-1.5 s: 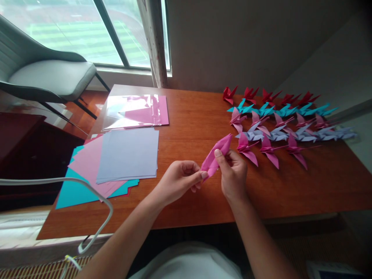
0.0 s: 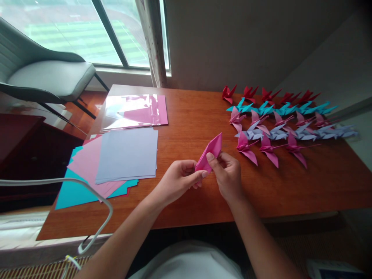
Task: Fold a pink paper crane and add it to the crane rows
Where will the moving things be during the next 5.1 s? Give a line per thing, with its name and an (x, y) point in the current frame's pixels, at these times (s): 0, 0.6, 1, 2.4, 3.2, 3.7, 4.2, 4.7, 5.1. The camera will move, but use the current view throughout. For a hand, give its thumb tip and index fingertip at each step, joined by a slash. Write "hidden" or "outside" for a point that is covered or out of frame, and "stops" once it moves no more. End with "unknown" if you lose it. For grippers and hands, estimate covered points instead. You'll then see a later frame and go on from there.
partly folded pink paper crane: (209, 157) (212, 156) (214, 155) (202, 164) (204, 167) (206, 172) (204, 163) (203, 162) (202, 162)
left hand: (213, 173)/(203, 181) (212, 173)/(207, 181) (213, 178)/(207, 181) (204, 165)/(202, 171) (208, 170)/(209, 179) (209, 174)/(209, 186) (206, 169)/(204, 180) (204, 169)/(201, 179) (203, 168)/(203, 176)
right hand: (209, 154)/(209, 166) (210, 152)/(212, 163) (207, 156)/(212, 163) (203, 159)/(203, 163) (203, 160)/(201, 163) (209, 156)/(208, 166) (211, 154)/(218, 150) (208, 155)/(213, 156) (210, 156)/(212, 155)

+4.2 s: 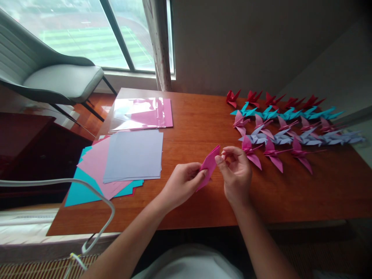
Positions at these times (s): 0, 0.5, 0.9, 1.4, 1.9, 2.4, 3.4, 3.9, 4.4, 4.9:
partly folded pink paper crane: (209, 166) (207, 165) (206, 164) (209, 165) (207, 162) (204, 164) (203, 163) (203, 163) (202, 159) (204, 159)
left hand: (211, 172)/(208, 183) (208, 171)/(206, 181) (208, 170)/(208, 178) (207, 173)/(199, 184) (207, 170)/(204, 179) (206, 167)/(210, 173) (205, 165)/(211, 168) (205, 162)/(210, 169) (205, 162)/(211, 162) (206, 164)/(211, 163)
right hand: (216, 157)/(222, 153) (213, 158)/(218, 159) (215, 158)/(217, 158) (216, 157)/(221, 154) (208, 162)/(208, 160) (206, 165)/(204, 162) (204, 165)/(201, 160) (204, 169)/(200, 165) (208, 161)/(207, 159) (208, 163)/(208, 160)

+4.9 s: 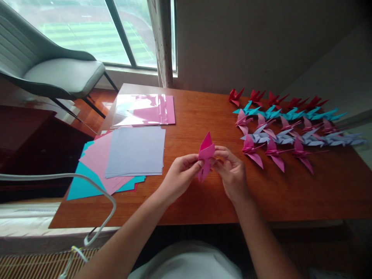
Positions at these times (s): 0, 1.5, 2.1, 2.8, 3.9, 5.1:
left hand: (209, 161)/(214, 160) (210, 166)/(215, 162) (203, 157)/(210, 159) (208, 157)/(212, 159) stops
right hand: (211, 160)/(211, 157) (211, 161)/(210, 153) (207, 165)/(201, 164) (206, 160)/(204, 154) stops

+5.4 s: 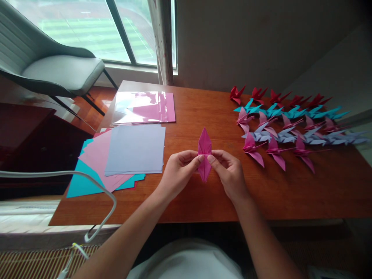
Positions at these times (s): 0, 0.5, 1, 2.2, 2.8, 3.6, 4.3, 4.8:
partly folded pink paper crane: (205, 155) (205, 155) (205, 157) (214, 149) (216, 148) (211, 153) (209, 159) (205, 165)
left hand: (207, 156)/(207, 162) (207, 156)/(207, 161) (207, 157)/(206, 163) (217, 167)/(212, 172) (201, 160)/(208, 150) (209, 158)/(214, 159) (208, 157)/(214, 164) (207, 160)/(214, 164)
right hand: (208, 158)/(206, 157) (208, 158)/(205, 159) (207, 158)/(206, 160) (216, 153)/(215, 153) (217, 153)/(217, 155) (210, 157)/(208, 155) (209, 160)/(203, 157) (208, 163)/(202, 157)

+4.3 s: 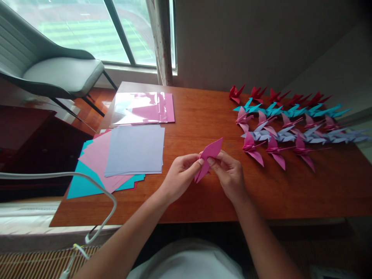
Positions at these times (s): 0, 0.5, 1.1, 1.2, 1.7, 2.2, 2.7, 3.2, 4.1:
partly folded pink paper crane: (208, 159) (204, 165) (204, 169) (204, 169) (207, 170) (203, 161) (206, 161) (205, 163) (206, 164)
left hand: (207, 158)/(214, 164) (206, 160)/(213, 164) (205, 159)/(209, 168) (204, 158)/(210, 165) (208, 160)/(212, 164) (208, 157)/(212, 155) (206, 157)/(208, 157) stops
right hand: (208, 160)/(202, 157) (207, 163)/(201, 157) (209, 166)/(200, 161) (210, 165)/(201, 160) (211, 162)/(202, 157) (209, 158)/(207, 151) (211, 157)/(212, 155) (209, 157)/(209, 156) (210, 156)/(208, 157)

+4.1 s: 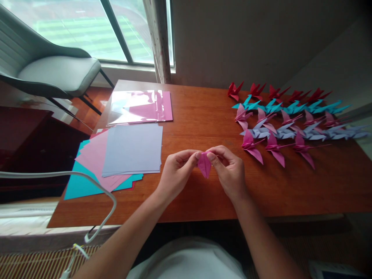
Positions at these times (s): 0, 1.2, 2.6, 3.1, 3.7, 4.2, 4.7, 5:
left hand: (205, 154)/(208, 157) (207, 157)/(208, 156) (205, 158)/(206, 160) (206, 158)/(206, 159) (208, 157)/(208, 162) (215, 164)/(213, 165) (215, 169)/(212, 171) (214, 168)/(212, 168)
right hand: (208, 154)/(206, 155) (210, 154)/(208, 156) (209, 155)/(208, 160) (209, 155)/(208, 157) (210, 157)/(209, 161) (215, 151)/(214, 153) (210, 156)/(208, 159) (212, 153)/(210, 155)

